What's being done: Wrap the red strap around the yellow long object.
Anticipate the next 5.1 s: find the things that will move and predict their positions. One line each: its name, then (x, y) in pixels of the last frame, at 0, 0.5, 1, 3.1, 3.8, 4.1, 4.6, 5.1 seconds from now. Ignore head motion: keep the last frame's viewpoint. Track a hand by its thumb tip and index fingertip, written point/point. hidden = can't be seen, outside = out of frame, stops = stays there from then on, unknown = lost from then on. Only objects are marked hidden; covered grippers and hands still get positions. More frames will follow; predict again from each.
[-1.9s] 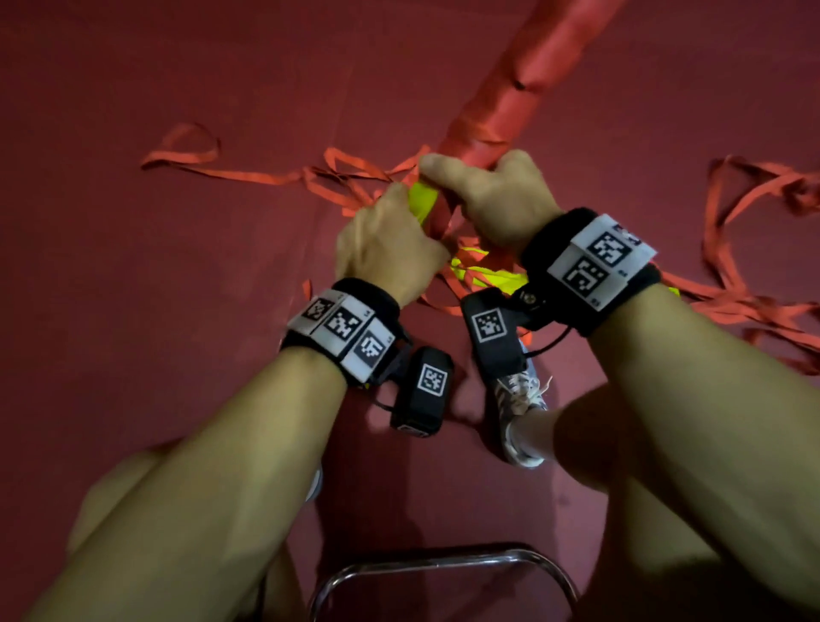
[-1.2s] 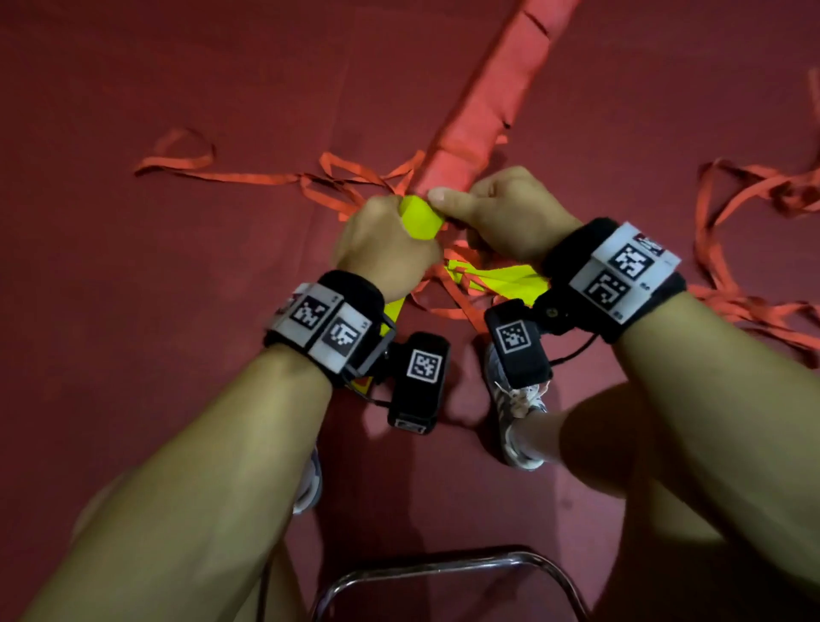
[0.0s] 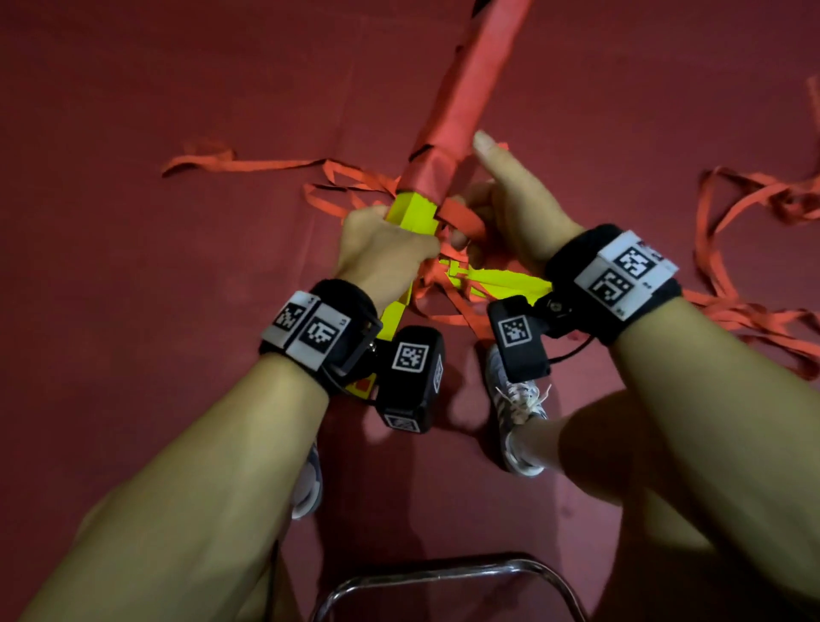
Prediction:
long yellow slat bundle wrapped in red: (451, 126) (491, 107) (445, 132) (513, 126) (478, 135) (513, 132) (481, 142) (431, 158)
long red strap: (464, 224) (473, 250) (466, 274) (475, 279) (455, 279) (477, 287) (489, 276) (465, 305)
left hand: (433, 250)/(425, 246) (472, 205)/(445, 216) (456, 263)/(444, 260) (440, 228)/(402, 201) (450, 251)/(427, 257) (434, 234)/(410, 213) (476, 226)/(466, 233) (396, 200)/(402, 215)
right hand: (461, 136)/(441, 214) (443, 160)/(473, 201) (423, 197)/(468, 245) (421, 168)/(441, 223) (418, 195)/(447, 247) (414, 177)/(427, 237) (438, 192)/(447, 223) (393, 221)/(439, 259)

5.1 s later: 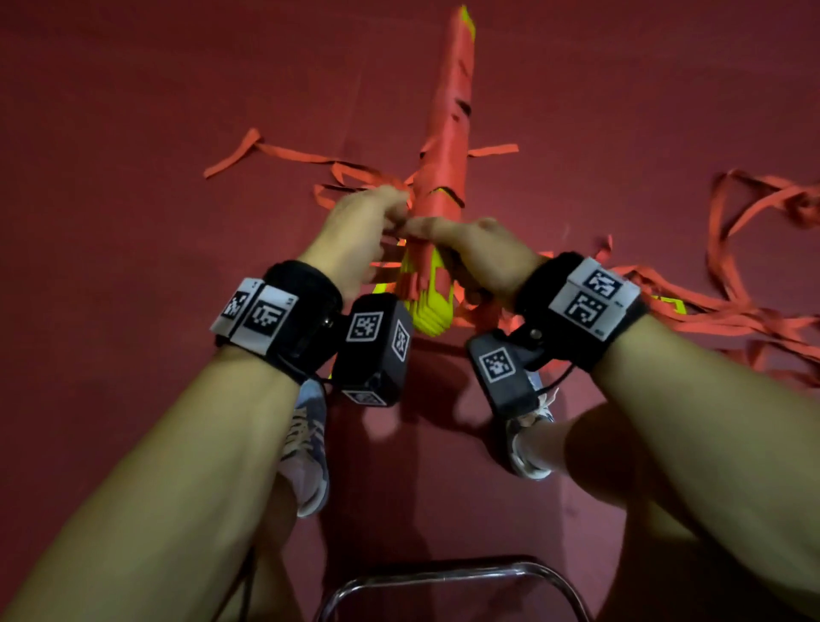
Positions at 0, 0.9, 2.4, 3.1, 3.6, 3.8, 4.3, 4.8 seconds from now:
long yellow slat bundle wrapped in red: (445, 160) (428, 152) (398, 153) (408, 160) (388, 144) (373, 165) (399, 164) (360, 163)
long red strap: (477, 308) (492, 326) (500, 337) (491, 323) (497, 326) (507, 329) (505, 338) (517, 315)
left hand: (409, 202)/(414, 217) (468, 218)/(428, 191) (451, 194)/(412, 176) (457, 213)/(426, 176) (437, 159)/(395, 163) (429, 200)/(427, 202) (453, 199)/(413, 166) (424, 196)/(422, 191)
right hand: (405, 223)/(451, 262) (413, 290)/(451, 281) (386, 294)/(445, 289) (412, 293)/(443, 290) (396, 271)/(445, 275) (410, 291)/(457, 292) (393, 303)/(459, 275) (436, 275)/(457, 254)

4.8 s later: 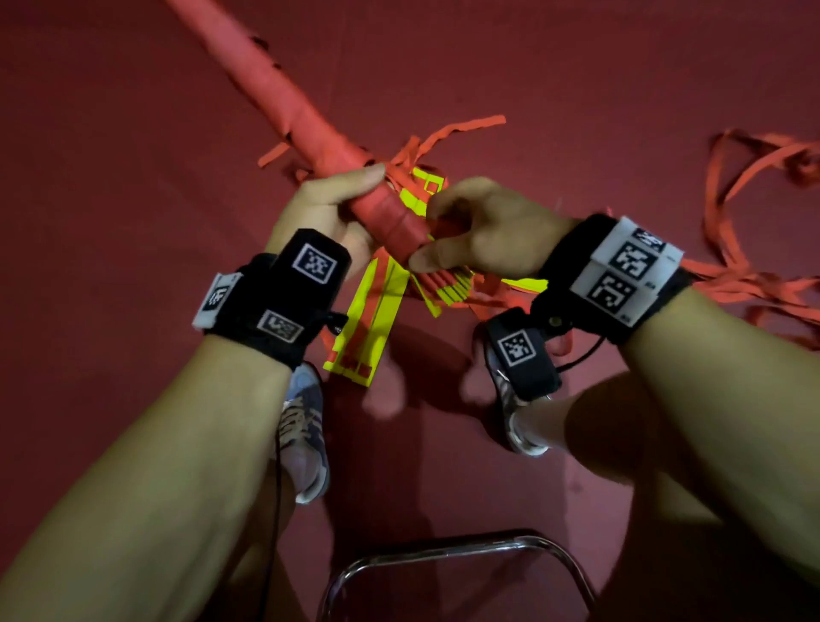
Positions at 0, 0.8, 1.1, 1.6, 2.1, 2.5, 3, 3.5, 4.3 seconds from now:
long yellow slat bundle wrapped in red: (323, 144) (379, 134) (375, 127) (365, 139) (392, 136) (364, 153) (354, 140) (355, 144) (340, 133)
long red strap: (497, 295) (486, 316) (475, 304) (468, 300) (489, 231) (477, 311) (483, 322) (484, 312) (475, 305)
left hand: (395, 175)/(393, 170) (430, 206)/(374, 143) (403, 161)/(383, 140) (412, 203)/(388, 157) (440, 211)/(380, 146) (396, 181)/(411, 184) (406, 183)/(361, 156) (385, 156)/(396, 156) (388, 146)/(386, 165)
right hand: (411, 258)/(433, 234) (385, 275)/(431, 277) (364, 258)/(415, 273) (391, 275)/(430, 278) (382, 280)/(419, 276) (380, 291)/(405, 288) (372, 278)/(426, 272) (380, 278)/(410, 284) (378, 267)/(419, 272)

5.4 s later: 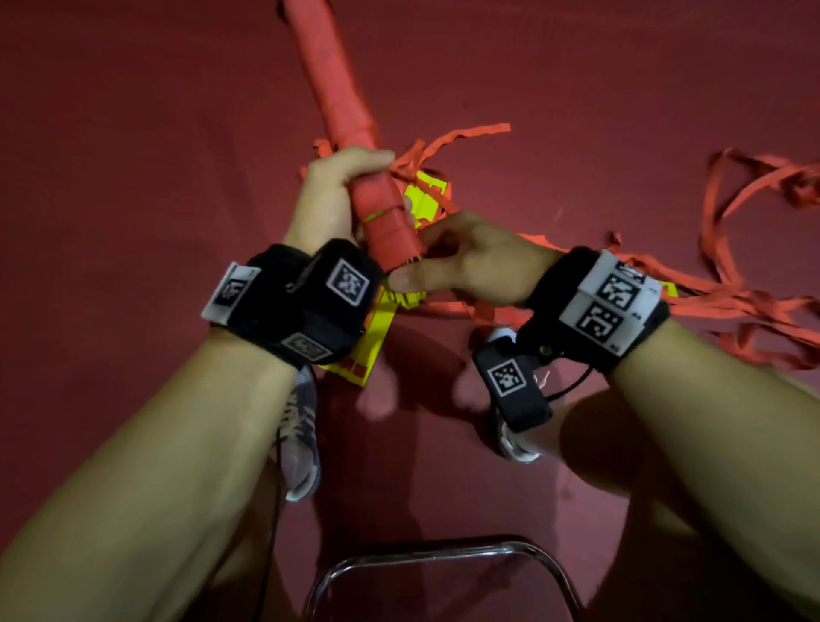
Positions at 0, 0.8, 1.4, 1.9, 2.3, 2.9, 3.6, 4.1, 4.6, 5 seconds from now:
long yellow slat bundle wrapped in red: (356, 139) (363, 145) (373, 151) (368, 141) (407, 145) (377, 162) (364, 144) (319, 149) (356, 144) (358, 152)
long red strap: (487, 314) (475, 313) (472, 316) (473, 311) (474, 331) (478, 319) (473, 315) (462, 318) (498, 244) (468, 316)
left hand: (402, 165)/(402, 179) (416, 201)/(382, 171) (403, 192)/(382, 175) (414, 210)/(362, 168) (435, 216)/(390, 178) (410, 194)/(415, 192) (401, 163)/(368, 156) (376, 174)/(371, 187) (415, 156)/(375, 156) (400, 181)/(410, 179)
right hand: (387, 275)/(414, 282) (399, 293)/(431, 296) (367, 272)/(419, 283) (375, 293)/(433, 294) (364, 301)/(410, 259) (387, 328)/(408, 310) (372, 268)/(404, 270) (347, 304)/(379, 300) (384, 277)/(406, 273) (371, 289)/(404, 287)

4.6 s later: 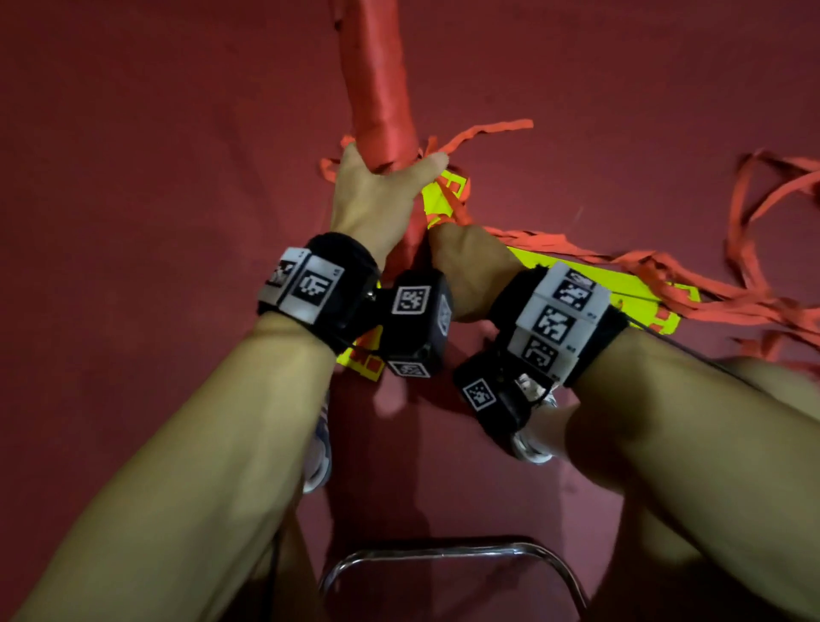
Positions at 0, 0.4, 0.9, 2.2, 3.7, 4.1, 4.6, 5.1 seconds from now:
long yellow slat bundle wrapped in red: (386, 135) (390, 142) (385, 138) (376, 140) (429, 129) (402, 134) (439, 134) (404, 147)
long red strap: (525, 241) (495, 313) (503, 325) (504, 305) (534, 237) (505, 315) (495, 325) (501, 311)
left hand: (447, 148)/(404, 148) (431, 173)/(441, 171) (430, 190)/(376, 150) (436, 183)/(382, 156) (451, 210)/(409, 174) (418, 187)/(429, 157) (460, 222)/(419, 177) (422, 184)/(454, 165)
right hand: (408, 270)/(429, 268) (398, 282)/(431, 282) (398, 287)/(450, 279) (419, 273)/(448, 277) (380, 302)/(432, 280) (400, 302)/(413, 272) (407, 298)/(427, 291) (398, 284)/(402, 273)

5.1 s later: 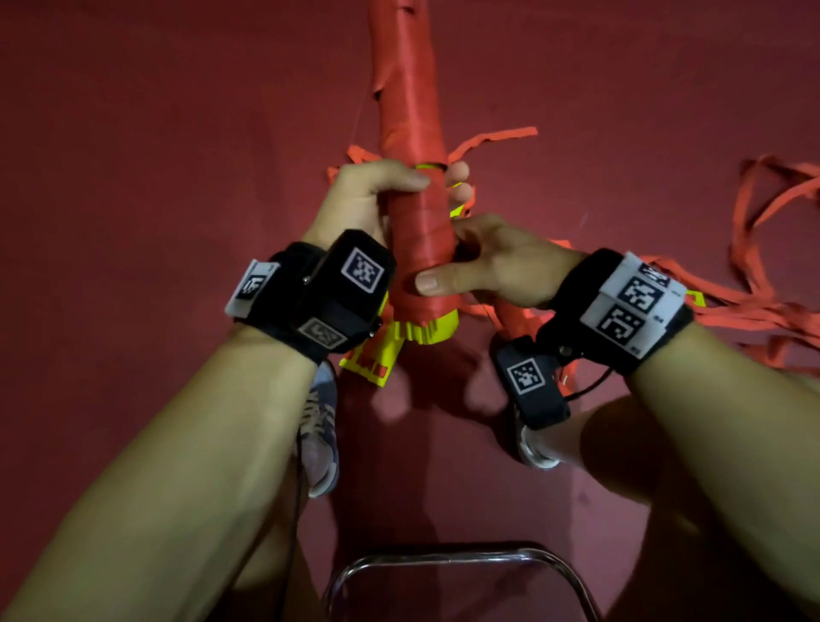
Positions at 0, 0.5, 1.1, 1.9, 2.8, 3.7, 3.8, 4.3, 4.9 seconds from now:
long yellow slat bundle wrapped in red: (415, 160) (418, 149) (421, 161) (435, 151) (442, 96) hidden hidden hidden hidden
long red strap: (510, 318) (509, 330) (504, 322) (504, 325) (506, 350) hidden hidden hidden hidden
left hand: (433, 196)/(463, 177) (466, 226)/(424, 176) (449, 192)/(445, 160) (455, 191)/(432, 164) (457, 234)/(436, 188) unknown
right hand: (410, 292)/(412, 281) (408, 301)/(456, 290) (404, 290)/(422, 286) (416, 275)/(460, 274) (412, 317)/(433, 315) unknown

